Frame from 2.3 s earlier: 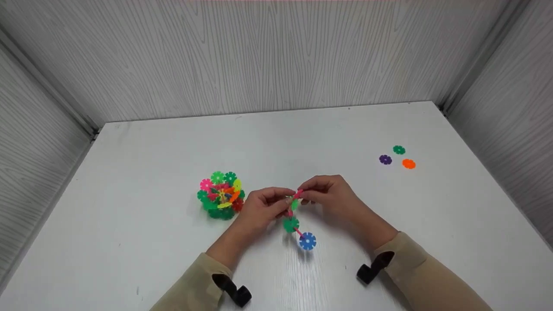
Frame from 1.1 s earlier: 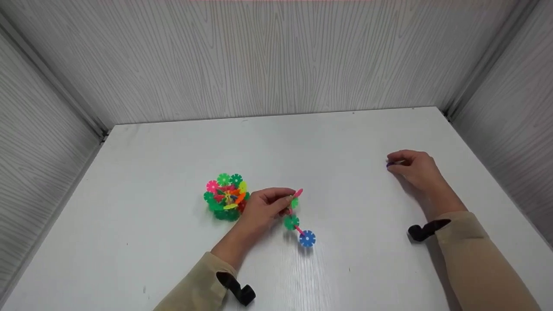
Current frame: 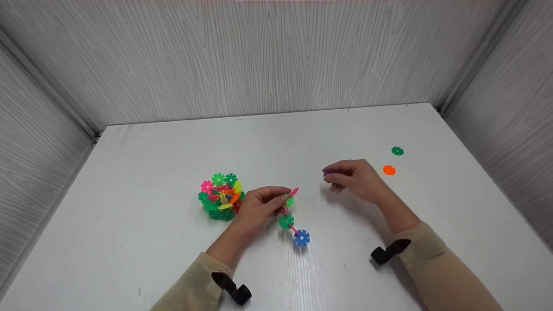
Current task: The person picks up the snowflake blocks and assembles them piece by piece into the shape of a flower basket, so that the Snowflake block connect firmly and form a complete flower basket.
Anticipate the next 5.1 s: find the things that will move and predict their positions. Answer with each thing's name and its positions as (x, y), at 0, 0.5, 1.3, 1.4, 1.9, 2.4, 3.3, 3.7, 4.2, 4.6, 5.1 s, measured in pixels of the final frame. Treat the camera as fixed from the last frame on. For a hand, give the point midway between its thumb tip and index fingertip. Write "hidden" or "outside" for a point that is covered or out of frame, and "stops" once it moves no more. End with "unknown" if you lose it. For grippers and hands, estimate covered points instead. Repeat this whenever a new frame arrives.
pink snowflake block: (286, 211) (282, 212) (283, 218) (283, 219) (283, 223) stops
light green snowflake block: (289, 201) (288, 204) (290, 207) (290, 207) (285, 213) stops
pink snowflake block: (294, 192) (294, 197) (297, 199) (298, 198) (290, 203) (287, 201) (286, 200) (286, 200) (286, 199) (285, 206) (285, 204)
purple snowflake block: (330, 173) (303, 193) (303, 195) (304, 194) (298, 196) (294, 194) (294, 192) (294, 192) (293, 192) stops
orange snowflake block: (389, 170) (389, 170) (389, 170) (389, 170) (389, 170) (387, 170) (385, 170) (327, 179) (305, 186) (301, 188) (299, 187)
right hand: (322, 171) (299, 186) (299, 187) (300, 186) (297, 190) (343, 160) (378, 166) (325, 175) (301, 187) (297, 193) (304, 187)

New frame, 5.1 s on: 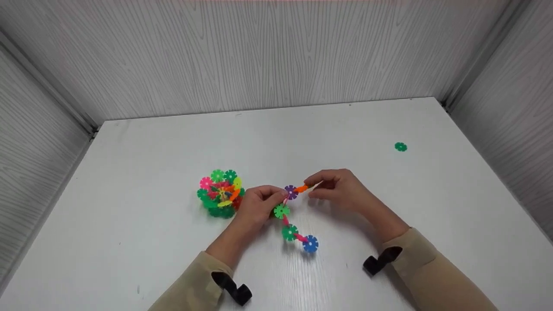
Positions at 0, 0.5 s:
right hand: (305, 184) (384, 140)

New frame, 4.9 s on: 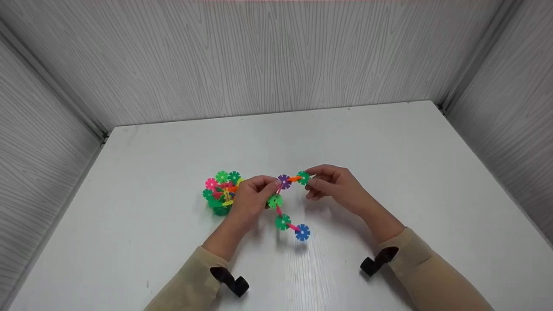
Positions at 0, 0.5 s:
pink snowflake block: (279, 212) (268, 207)

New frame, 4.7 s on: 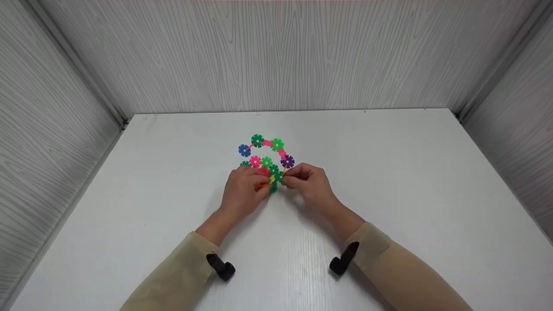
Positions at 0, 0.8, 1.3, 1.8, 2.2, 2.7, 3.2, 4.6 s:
multicolored snowflake block basket: hidden (265, 178) (266, 179) (266, 178) (273, 181) (281, 179) (286, 181) (289, 185)
snowflake block chain with blue end: hidden (277, 148) (273, 150) (273, 150) (278, 149) (285, 147) (290, 153) (290, 153)
pink snowflake block: hidden (268, 147) (263, 149) (263, 150) (269, 151) (276, 149) (281, 156) (283, 158)
light green snowflake block: hidden (278, 147) (273, 150) (274, 150) (279, 148) (285, 146) (291, 151) (291, 150)
pink snowflake block: hidden (285, 156) (279, 158) (281, 157) (287, 154) (294, 150) (300, 155) (300, 153)
purple snowflake block: hidden (291, 163) (287, 164) (288, 163) (295, 159) (303, 153) (308, 155) (306, 150)
orange snowflake block: hidden (288, 171) (285, 174) (286, 173) (295, 167) (304, 162) (308, 163) (309, 160)
dark green snowflake block: hidden (282, 177) (281, 176) (281, 175) (290, 172) (300, 168) (306, 168) (306, 166)

